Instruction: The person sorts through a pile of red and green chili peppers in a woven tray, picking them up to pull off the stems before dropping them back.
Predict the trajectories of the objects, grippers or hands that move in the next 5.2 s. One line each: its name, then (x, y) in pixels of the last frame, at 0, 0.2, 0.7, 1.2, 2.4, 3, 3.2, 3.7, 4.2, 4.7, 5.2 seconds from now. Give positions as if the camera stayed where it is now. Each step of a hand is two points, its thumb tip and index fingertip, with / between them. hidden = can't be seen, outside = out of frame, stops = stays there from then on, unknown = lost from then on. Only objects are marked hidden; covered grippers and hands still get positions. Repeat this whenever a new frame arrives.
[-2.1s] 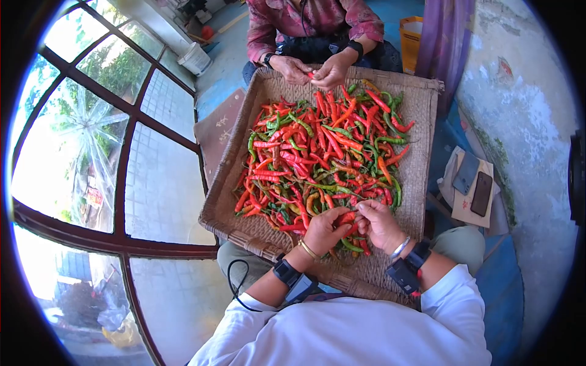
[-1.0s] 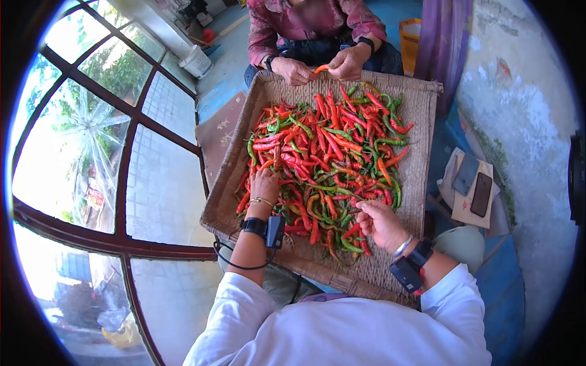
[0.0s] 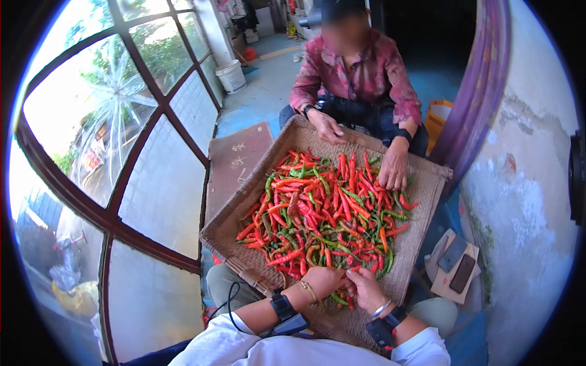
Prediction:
slender red chili pepper: (349, 271) (348, 275) (339, 271) (340, 282) stops
left hand: (347, 281)/(337, 279) (343, 283)/(342, 276) (326, 278)/(327, 271) (302, 266)/(301, 257) (305, 234)/(313, 225) (319, 245)/(328, 238) (322, 245)/(328, 234) (335, 255)/(342, 247) (329, 243)/(334, 238) (315, 235)/(321, 227) (316, 235)/(318, 229)
right hand: (349, 271)/(348, 276) (362, 261)/(359, 268) (356, 263)/(353, 265) (383, 216)/(377, 216) (353, 267)/(348, 266) (338, 261)/(333, 260) (339, 258)/(333, 257) (346, 254)/(345, 248) (348, 257)/(346, 258) (355, 248)/(345, 248) (348, 256)/(342, 256)

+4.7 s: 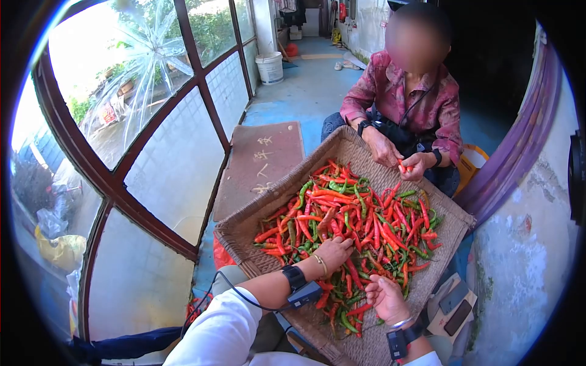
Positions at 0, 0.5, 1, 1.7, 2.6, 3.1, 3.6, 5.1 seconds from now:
brownish wrinkled chili pepper: (327, 220) (327, 220) (327, 220) (327, 220) (332, 215) (353, 223) (370, 267) hidden
left hand: (343, 257)/(350, 250) (345, 257)/(348, 251) (363, 310)/(371, 301) (364, 294)/(367, 288) (332, 240)/(333, 230) (351, 247)/(359, 242) (364, 290)/(382, 280) (343, 260)/(344, 255)
right hand: (385, 279)/(375, 277) (374, 286)/(368, 284) (368, 292)/(362, 280) (385, 280)/(378, 281) (389, 280)/(378, 279) (384, 282)/(373, 281) (367, 289)/(360, 291) (402, 274)/(394, 271)

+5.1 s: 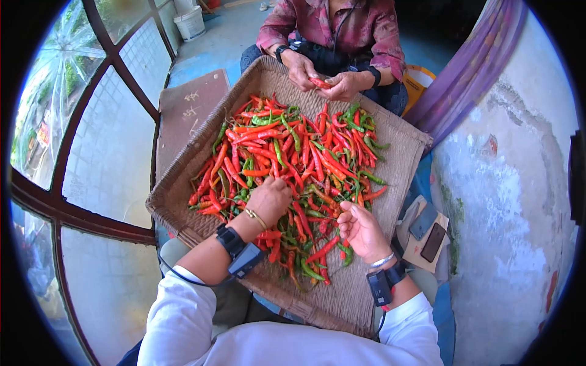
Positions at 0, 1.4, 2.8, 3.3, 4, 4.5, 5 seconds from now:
left hand: (285, 202)/(284, 196) (318, 244)/(317, 226) (294, 227)/(301, 220) (296, 240)/(301, 226) (312, 236)/(313, 225) (319, 243)/(321, 231) (343, 162)/(334, 143)
right hand: (355, 207)/(345, 205) (332, 222)/(324, 222) (421, 120)/(416, 127) (402, 172)/(404, 178) (327, 233)/(323, 225) (343, 228)/(341, 232) (367, 219)/(364, 220)

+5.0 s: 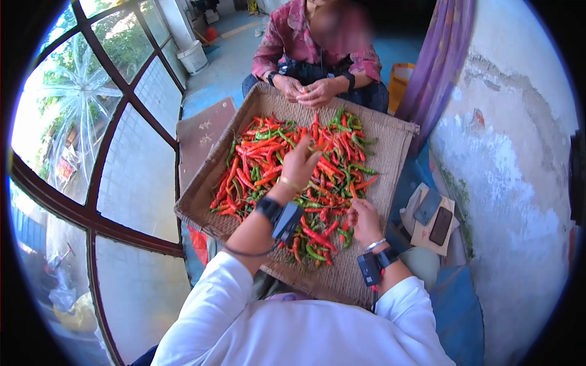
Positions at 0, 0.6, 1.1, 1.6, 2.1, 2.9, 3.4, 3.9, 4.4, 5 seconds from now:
orange-green chili pepper: hidden hidden hidden hidden hidden (326, 224) (330, 215) (322, 202) hidden hidden
left hand: (320, 153)/(313, 141) (334, 238)/(327, 227) (329, 227)/(327, 222) (326, 233)/(326, 233) (324, 188)/(325, 180) (324, 233)/(327, 219) (318, 226)/(317, 219) (317, 209)/(316, 214) (305, 189)/(306, 183) (265, 160)/(250, 134)
right hand: (355, 201)/(353, 202) (347, 209)/(345, 212) (331, 215)/(331, 221) (355, 201)/(346, 211) (355, 205)/(346, 210) (335, 213)/(332, 221) (352, 204)/(346, 209) (346, 210)/(338, 214) (342, 211)/(335, 213) (337, 213)/(332, 214)

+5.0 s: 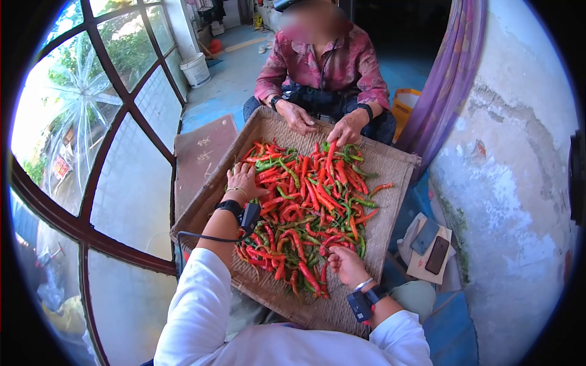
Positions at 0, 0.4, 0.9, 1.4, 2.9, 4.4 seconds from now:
handful of red and green chili peppers: (249, 176) (256, 187) (290, 229) (312, 253) (318, 253) hidden
left hand: (265, 190)/(251, 163) (261, 200)/(254, 181) (279, 251)/(277, 235) (307, 270)/(303, 255) (309, 247)/(310, 237) (315, 273)/(312, 267)
right hand: (337, 248)/(332, 249) (336, 248)/(330, 249) (335, 249)/(330, 249) (329, 253)/(326, 248) (348, 240)/(341, 242) (357, 238)/(354, 239)

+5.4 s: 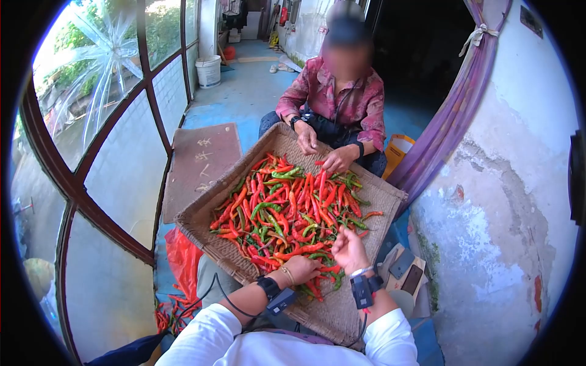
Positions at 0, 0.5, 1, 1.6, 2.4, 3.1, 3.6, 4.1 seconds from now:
left hand: (320, 274)/(317, 269) (316, 264)/(314, 259) (317, 271)/(318, 264) (306, 245)/(307, 239) (304, 264)/(300, 258) (312, 263)/(314, 253) (314, 262)/(317, 257) (310, 248)/(310, 252)
right hand: (345, 227)/(343, 230) (331, 261)/(325, 268) (336, 258)/(330, 262) (365, 205)/(357, 207) (319, 267)/(313, 267) (321, 254)/(319, 256) (330, 247)/(328, 250) (344, 243)/(340, 247)

